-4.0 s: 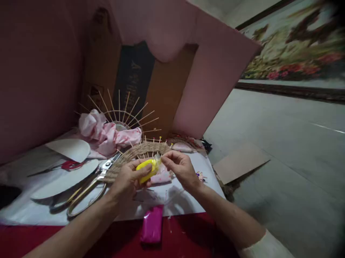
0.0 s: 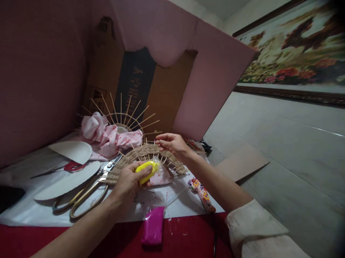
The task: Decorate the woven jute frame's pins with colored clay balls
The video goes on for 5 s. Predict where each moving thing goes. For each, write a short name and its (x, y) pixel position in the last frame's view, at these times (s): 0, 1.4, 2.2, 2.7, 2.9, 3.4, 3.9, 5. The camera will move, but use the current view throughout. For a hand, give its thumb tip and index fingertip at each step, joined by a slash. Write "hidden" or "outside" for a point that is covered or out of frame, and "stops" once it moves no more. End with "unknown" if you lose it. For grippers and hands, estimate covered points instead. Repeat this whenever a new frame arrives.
left hand: (156, 166)/(152, 166) (150, 164)/(146, 165) stops
right hand: (156, 139)/(158, 139) (147, 136)/(144, 135) (148, 136)/(143, 137) (148, 137)/(143, 138) (149, 138)/(142, 138) (153, 138)/(143, 138) (155, 140)/(144, 139) (148, 137)/(138, 137)

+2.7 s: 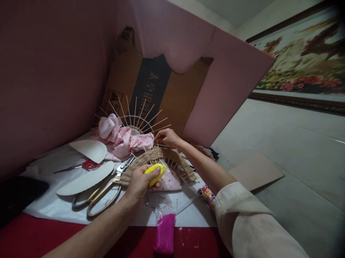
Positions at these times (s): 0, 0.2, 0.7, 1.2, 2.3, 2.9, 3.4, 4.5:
yellow clay in clear wrapper: (155, 173) (155, 173) (155, 173) (155, 174) (155, 173) (155, 173) (157, 172) (166, 170)
pink patterned cloth: (123, 139) (123, 139) (123, 139) (123, 139) (123, 139) (111, 138) (116, 140) (116, 140)
left hand: (163, 168)/(160, 169) (163, 168)/(159, 169) (163, 168)/(159, 169) (163, 170)/(159, 170) (163, 170)/(159, 170) (162, 170)/(158, 167) (165, 167)/(160, 167) (173, 173)/(166, 166)
right hand: (159, 140)/(155, 140) (161, 141)/(154, 141) (165, 142)/(155, 140) (166, 144)/(156, 142) (160, 140)/(151, 139) (126, 124)/(119, 118) (174, 154)/(171, 154) (180, 175)/(179, 178)

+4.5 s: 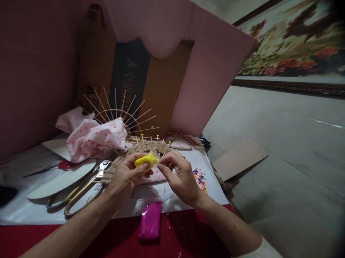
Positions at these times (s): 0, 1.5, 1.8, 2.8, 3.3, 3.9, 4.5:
yellow clay in clear wrapper: (146, 161) (147, 171) (147, 168) (144, 167) (143, 168) (136, 168) (141, 164)
pink patterned cloth: (95, 136) (95, 136) (95, 136) (95, 136) (95, 136) (72, 131) (75, 139)
left hand: (152, 164)/(147, 157) (156, 171)/(155, 166) (154, 167)/(153, 163) (152, 165)/(149, 162) (151, 165)/(148, 162) (145, 164)/(142, 163) (147, 161)/(146, 157)
right hand: (160, 165)/(159, 167) (159, 169)/(156, 173) (161, 161)/(160, 164) (167, 154)/(164, 155) (126, 142)/(128, 144) (62, 111)/(69, 119) (164, 144)/(164, 148)

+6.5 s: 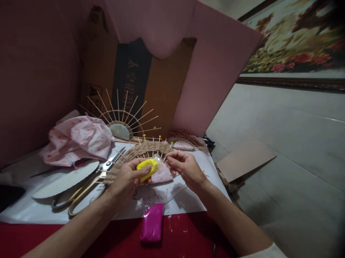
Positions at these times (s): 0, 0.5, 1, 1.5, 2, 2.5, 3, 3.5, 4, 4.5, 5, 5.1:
yellow clay in clear wrapper: (148, 168) (141, 164) stops
left hand: (156, 166)/(153, 163) (150, 162)/(145, 159) (148, 162)/(144, 161) stops
right hand: (168, 158)/(168, 158) (165, 152)/(167, 155) (131, 134)/(134, 135) (126, 140)/(127, 140) (128, 139)/(127, 139) (128, 140)/(128, 141) (128, 141)/(127, 142) (129, 141)/(128, 143) (132, 141)/(127, 143) (131, 141)/(126, 144) (134, 139)/(126, 139) (131, 138)/(127, 139)

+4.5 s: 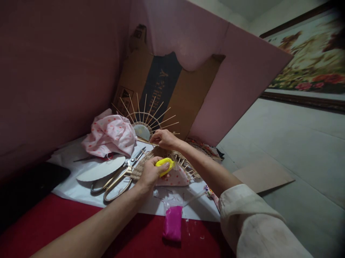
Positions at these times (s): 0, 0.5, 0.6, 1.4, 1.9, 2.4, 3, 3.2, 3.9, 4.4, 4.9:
yellow clay in clear wrapper: (165, 166) (165, 166) (165, 166) (164, 166) (164, 166) (162, 158) (169, 164) stops
left hand: (172, 163)/(167, 163) (173, 163)/(166, 163) (173, 163)/(167, 163) (174, 163)/(167, 164) (173, 163)/(166, 164) (169, 155)/(166, 153) (176, 163)/(173, 160) (176, 164)/(172, 161) stops
right hand: (155, 142)/(150, 143) (158, 140)/(150, 139) (155, 138)/(150, 139) (148, 142)/(151, 146) (149, 141)/(150, 144) (174, 142)/(172, 145) (179, 162)/(178, 159) (178, 164)/(177, 162) (177, 164)/(178, 165) (179, 161)/(179, 162) (180, 161)/(180, 165)

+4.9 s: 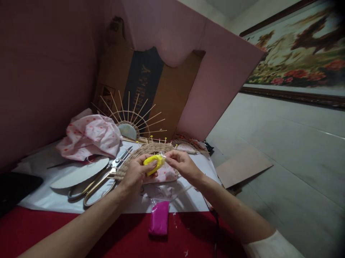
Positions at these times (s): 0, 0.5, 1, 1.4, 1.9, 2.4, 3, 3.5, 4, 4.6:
yellow clay in clear wrapper: (154, 163) (152, 162) (152, 162) (153, 162) (153, 163) (165, 176) (168, 190) (167, 189) (166, 188) (167, 186)
left hand: (161, 162)/(156, 159) (160, 160)/(155, 157) (160, 161)/(155, 158) (160, 161)/(155, 159) (160, 162)/(155, 160) (164, 177)/(167, 172) (167, 192)/(171, 183) (167, 189)/(171, 181) stops
right hand: (165, 158)/(165, 161) (175, 148)/(174, 151) (175, 149)/(173, 154) (175, 146)/(175, 152) (170, 135)/(173, 136) (140, 142)/(144, 143) (120, 155)/(116, 156) (117, 157)/(117, 158) (121, 157)/(114, 160) (121, 158)/(116, 161)

